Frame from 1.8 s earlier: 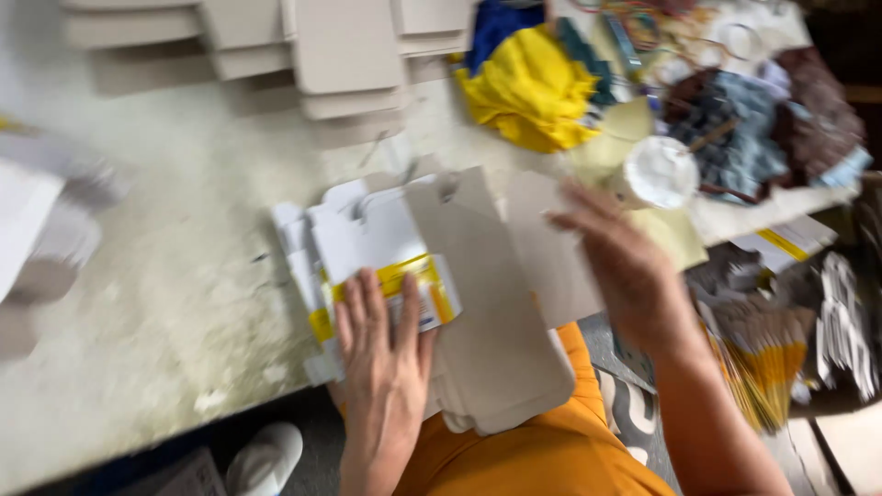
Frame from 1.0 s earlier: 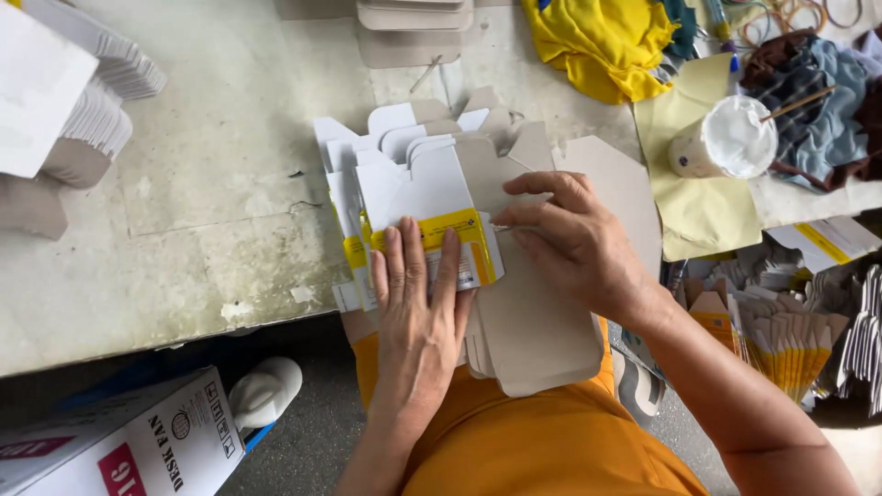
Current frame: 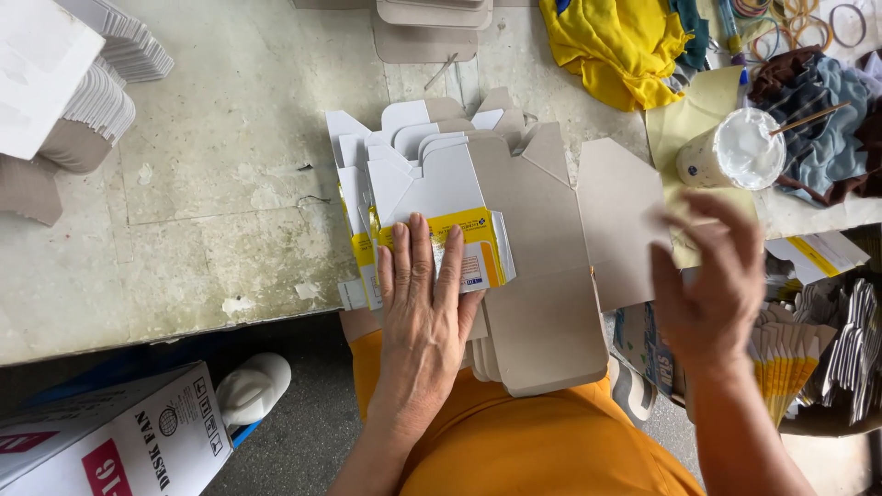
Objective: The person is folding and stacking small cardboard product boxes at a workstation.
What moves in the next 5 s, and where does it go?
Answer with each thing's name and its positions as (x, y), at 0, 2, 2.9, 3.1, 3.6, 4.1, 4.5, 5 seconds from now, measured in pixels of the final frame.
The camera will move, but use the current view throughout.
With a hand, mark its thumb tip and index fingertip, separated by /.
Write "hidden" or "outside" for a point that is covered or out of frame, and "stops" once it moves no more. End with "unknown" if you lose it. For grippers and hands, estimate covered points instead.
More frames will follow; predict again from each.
white and yellow carton blank: (504, 248) (477, 245) hidden hidden hidden hidden hidden hidden
white and yellow carton blank: hidden outside (483, 233) (498, 232) (498, 255) (506, 249) (498, 247) (496, 246)
left hand: (484, 294)/(458, 235) (468, 299)/(480, 245) (422, 281)/(383, 233) (471, 270)/(426, 199) (475, 291)/(437, 225) (478, 292)/(437, 225) (485, 298)/(444, 224) (487, 298)/(444, 222)
right hand: (643, 251)/(656, 219) outside (487, 279)/(517, 195) (526, 257)/(593, 167) (800, 184)/(760, 160) (633, 220)/(632, 166) (532, 234)/(518, 202) (532, 252)/(501, 233)

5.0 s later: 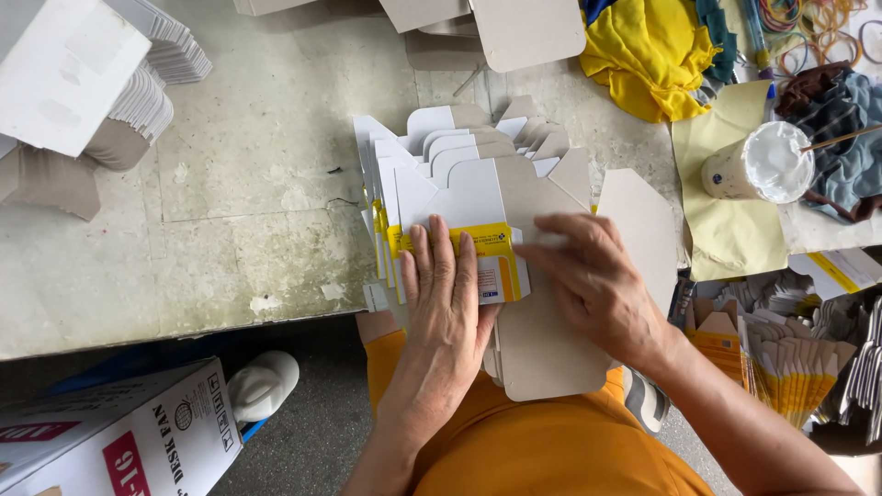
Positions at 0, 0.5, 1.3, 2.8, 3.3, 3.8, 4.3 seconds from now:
white and yellow carton blank: (482, 17) (482, 17) (482, 17) (495, 268) (520, 254) (520, 257) (544, 274)
left hand: (502, 310)/(464, 235) (500, 307)/(461, 235) (494, 308)/(461, 233) (422, 345)/(421, 338) (479, 292)/(462, 233) (492, 300)/(460, 233) (491, 318)/(465, 252)
right hand: (549, 267)/(520, 248) (561, 278)/(520, 252) (540, 277)/(601, 177) (520, 302)/(542, 237) (532, 297)/(586, 207) (531, 296)/(575, 212) (815, 223)/(762, 188)

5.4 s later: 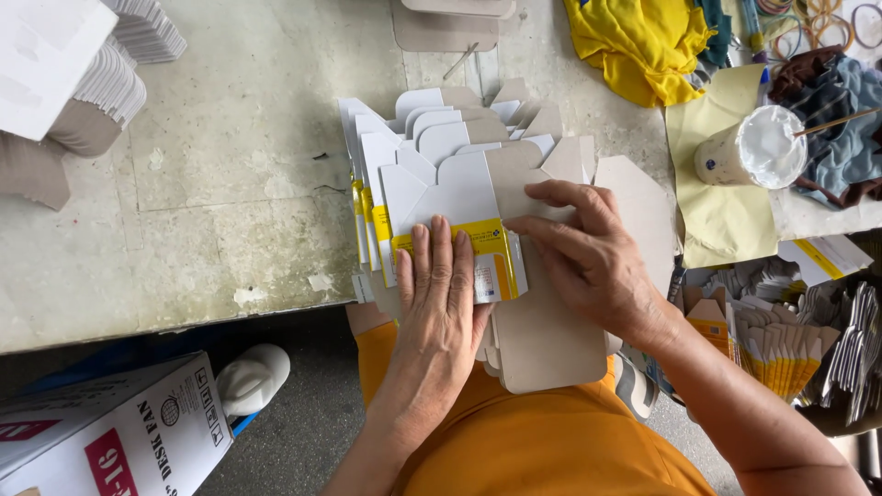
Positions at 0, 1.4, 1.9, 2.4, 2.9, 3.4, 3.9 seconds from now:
white and yellow carton blank: hidden hidden outside (460, 79) (489, 239) (516, 254) (518, 245)
left hand: (497, 309)/(462, 240) (469, 295)/(475, 233) (488, 301)/(508, 260) (481, 300)/(505, 255) (467, 309)/(462, 308) (460, 289)/(427, 219) (499, 291)/(453, 221)
right hand: (542, 243)/(515, 223) (533, 248)/(529, 186) (444, 18)/outside unknown

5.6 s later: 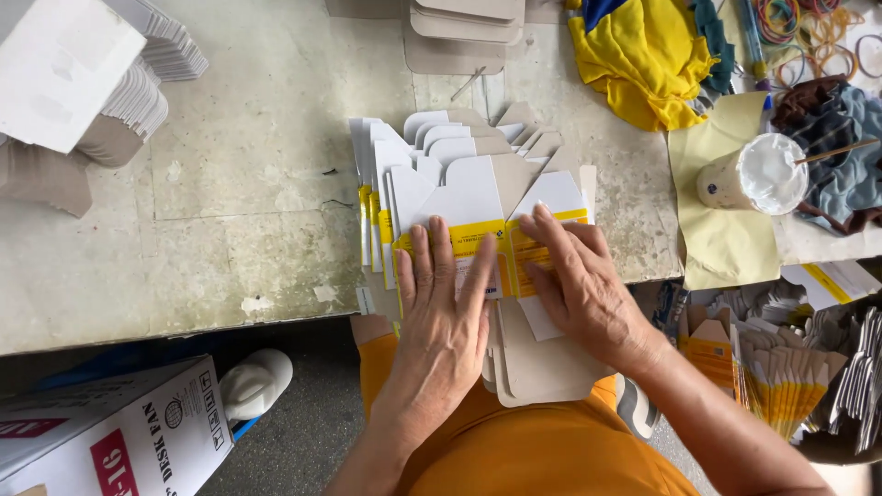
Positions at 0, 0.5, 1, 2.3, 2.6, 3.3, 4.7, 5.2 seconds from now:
left hand: (492, 307)/(478, 241) (495, 313)/(512, 266) (491, 311)/(511, 264) (502, 298)/(461, 226) (507, 296)/(462, 227) (505, 292)/(464, 226) (496, 306)/(512, 252) (499, 309)/(514, 259)

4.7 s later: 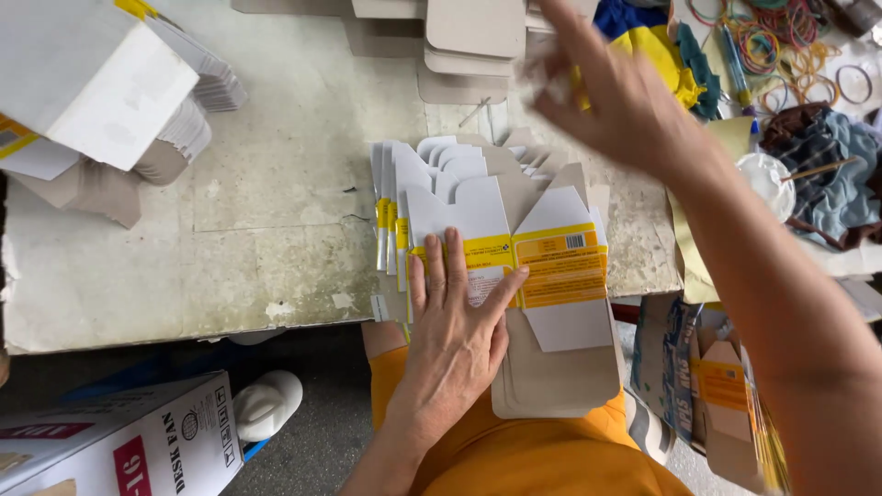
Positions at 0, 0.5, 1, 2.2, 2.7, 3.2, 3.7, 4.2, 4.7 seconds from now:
white and yellow carton blank: (462, 19) outside (500, 257) (548, 265) (552, 274) (543, 269) stops
left hand: (506, 318)/(521, 266) (509, 321)/(523, 273) (503, 333)/(492, 309) (503, 308)/(487, 249) (505, 318)/(486, 261) stops
right hand: (532, 111)/(544, 16) (497, 12)/outside (562, 318)/(562, 230) (695, 254)/(715, 197) (827, 216)/(774, 188) (572, 266)/(564, 235) (563, 260)/(540, 242) (577, 297)/(547, 276) (630, 312)/(613, 295)

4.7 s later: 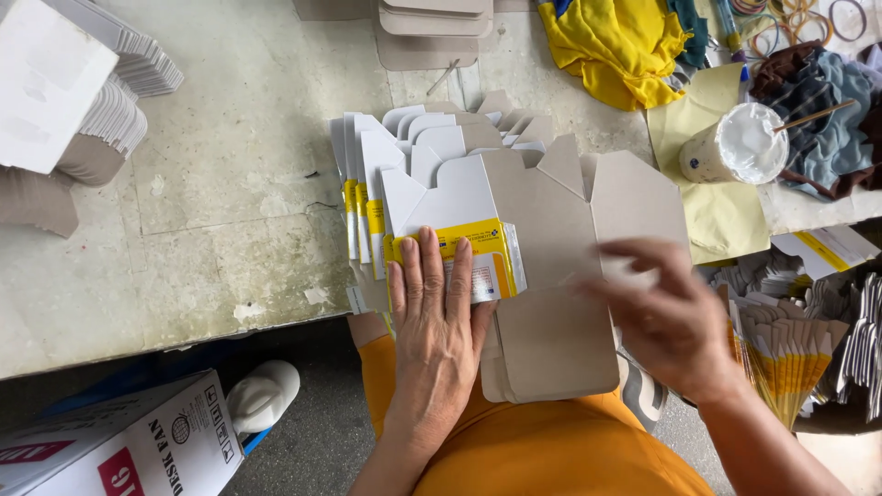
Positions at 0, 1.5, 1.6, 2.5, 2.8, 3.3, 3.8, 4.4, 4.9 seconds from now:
white and yellow carton blank: hidden hidden outside (499, 257) (511, 249) (511, 249) (511, 248) (511, 247) (516, 254)
left hand: (495, 304)/(460, 244) (489, 314)/(507, 271) (488, 314)/(508, 269) (427, 303)/(404, 259) (493, 296)/(450, 228) (502, 298)/(453, 232) stops

